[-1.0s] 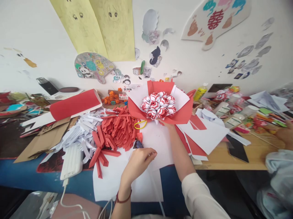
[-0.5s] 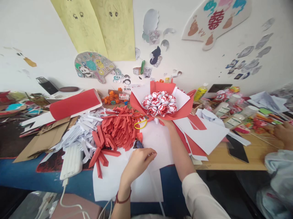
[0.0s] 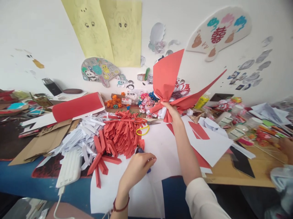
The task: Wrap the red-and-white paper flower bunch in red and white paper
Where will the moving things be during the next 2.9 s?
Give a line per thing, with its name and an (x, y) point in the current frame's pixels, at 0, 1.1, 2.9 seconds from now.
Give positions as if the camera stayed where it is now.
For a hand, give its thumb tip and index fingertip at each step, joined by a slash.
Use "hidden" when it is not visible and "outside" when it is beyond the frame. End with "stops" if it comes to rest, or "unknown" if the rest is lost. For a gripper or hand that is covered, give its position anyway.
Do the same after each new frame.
red-and-white paper flower bouquet in paper wrap: (174, 91) (172, 84) (197, 84)
left hand: (154, 159)/(157, 163) (125, 131)/(125, 132) (154, 116)/(150, 120)
right hand: (161, 102)/(160, 102) (159, 99)/(161, 96) (173, 91)/(174, 90)

